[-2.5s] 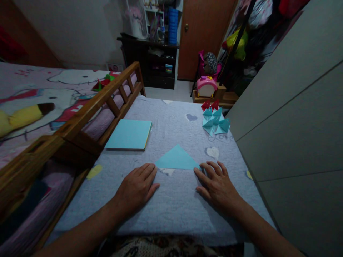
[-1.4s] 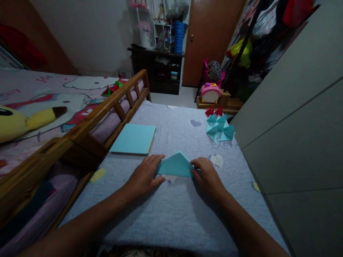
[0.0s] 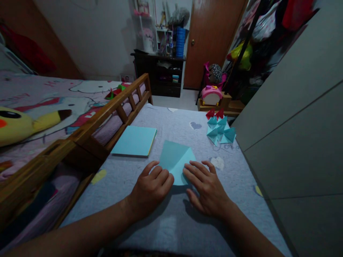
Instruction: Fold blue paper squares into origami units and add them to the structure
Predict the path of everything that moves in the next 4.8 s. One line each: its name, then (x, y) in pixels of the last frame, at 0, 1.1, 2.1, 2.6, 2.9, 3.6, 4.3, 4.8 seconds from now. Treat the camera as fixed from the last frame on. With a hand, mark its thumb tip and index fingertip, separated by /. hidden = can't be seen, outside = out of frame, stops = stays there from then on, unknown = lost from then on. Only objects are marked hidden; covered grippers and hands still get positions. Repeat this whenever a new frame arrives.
left hand: (170, 177)/(169, 182) (170, 178)/(175, 180) (169, 164)/(176, 160) (169, 166)/(175, 163) (167, 168)/(174, 164) stops
right hand: (185, 189)/(181, 172) (189, 181)/(180, 175) (192, 167)/(189, 168) (192, 170)/(190, 167) (191, 172)/(187, 169) (190, 172)/(184, 167) stops

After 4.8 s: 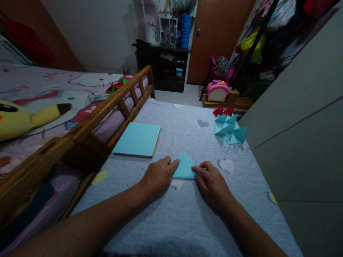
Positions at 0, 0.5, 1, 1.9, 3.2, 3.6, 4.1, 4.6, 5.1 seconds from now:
blue origami paper sheet: (185, 167) (188, 168) (188, 168) (188, 169) (188, 168) (189, 168) (187, 168) (186, 169) (185, 174)
left hand: (171, 168)/(178, 163) (184, 179)/(188, 166) (183, 179)/(187, 165) (183, 179)/(187, 164) (183, 179)/(187, 164) (183, 179)/(186, 165) (182, 179)/(187, 164) (182, 175)/(183, 166) (181, 163)/(174, 172)
right hand: (197, 175)/(191, 171) (197, 175)/(190, 170) (197, 175)/(191, 170) (197, 175)/(191, 169) (197, 175)/(191, 169) (200, 178)/(194, 168) (189, 157)/(189, 157) (191, 159)/(190, 161) (184, 162)/(184, 162)

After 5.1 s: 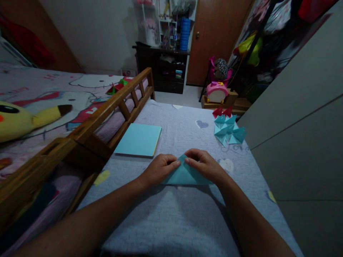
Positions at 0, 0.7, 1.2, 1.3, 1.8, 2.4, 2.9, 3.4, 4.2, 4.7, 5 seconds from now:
blue origami paper sheet: (186, 173) (185, 177) (185, 177) (185, 176) (188, 169) (184, 168) (190, 170) stops
left hand: (182, 162)/(175, 171) (182, 165)/(175, 174) (183, 165)/(177, 173) (183, 165)/(177, 172) (181, 166)/(174, 172) (175, 166)/(178, 159) (182, 171)/(188, 173) (182, 173)/(187, 176) (184, 172)/(189, 173) stops
right hand: (185, 161)/(184, 161) (183, 161)/(188, 167) (184, 160)/(189, 167) (184, 161)/(188, 167) (189, 155)/(191, 161) (187, 154)/(188, 159) (189, 155)/(189, 159) stops

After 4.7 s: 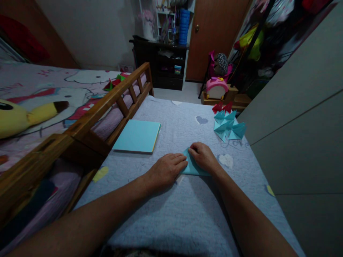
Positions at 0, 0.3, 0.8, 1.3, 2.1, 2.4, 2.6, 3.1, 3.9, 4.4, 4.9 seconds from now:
blue origami paper sheet: (191, 166) (192, 166) (192, 166) (192, 166) (192, 166) (192, 167) (192, 165) (189, 157) (188, 162) stops
left hand: (183, 168)/(189, 168) (183, 168)/(189, 167) (184, 169)/(190, 166) (188, 178)/(190, 164) (188, 181)/(191, 165) (188, 181)/(191, 166) (188, 184)/(190, 170) (187, 186)/(192, 168) (160, 188)/(165, 171) (166, 182)/(172, 172) (164, 181)/(171, 172)
right hand: (190, 150)/(189, 154) (190, 150)/(189, 154) (190, 149)/(188, 154) (190, 149)/(189, 153) (191, 149)/(190, 152) (191, 149)/(191, 151) (193, 149)/(192, 147) (195, 169)/(185, 164) (179, 184)/(174, 169) (174, 188)/(171, 168) (187, 195)/(184, 173)

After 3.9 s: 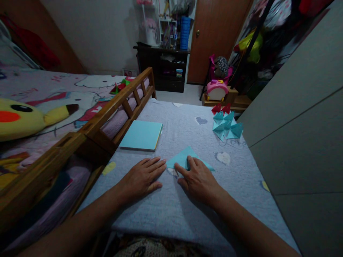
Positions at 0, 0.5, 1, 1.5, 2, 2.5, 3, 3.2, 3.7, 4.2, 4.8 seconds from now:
left hand: (161, 182)/(167, 167) (167, 176)/(173, 168) (166, 176)/(171, 168) (165, 176)/(171, 168) (162, 176)/(168, 170) (172, 179)/(180, 170) (168, 177)/(171, 170) (162, 176)/(167, 170) (171, 169)/(172, 155) (175, 167)/(177, 161) (175, 160)/(179, 162)
right hand: (179, 179)/(175, 165) (174, 183)/(172, 164) (187, 189)/(184, 169) (207, 190)/(204, 171) (218, 192)/(213, 174) (201, 183)/(195, 172) (195, 187)/(192, 173) (206, 190)/(203, 175) (209, 172)/(208, 166) (202, 169)/(201, 163) (206, 170)/(202, 169)

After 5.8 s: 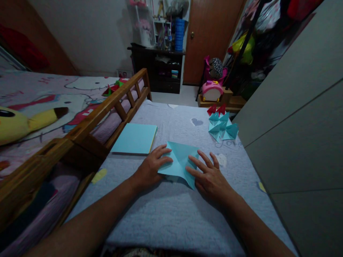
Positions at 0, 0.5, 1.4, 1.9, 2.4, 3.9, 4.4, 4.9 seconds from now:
blue origami paper sheet: (180, 163) (182, 163) (182, 167) (181, 164) (181, 162) (177, 162) (186, 157) (185, 163)
left hand: (166, 170)/(172, 163) (165, 166)/(170, 169) (167, 170)/(168, 174) (167, 171)/(168, 172) (165, 165)/(166, 152) (168, 170)/(166, 162) (169, 164)/(175, 159) (171, 166)/(175, 164)
right hand: (198, 178)/(186, 171) (198, 175)/(188, 171) (195, 183)/(186, 170) (197, 181)/(186, 177) (196, 164)/(196, 162) (193, 168)/(187, 164) (204, 168)/(197, 165) (200, 169)/(197, 170)

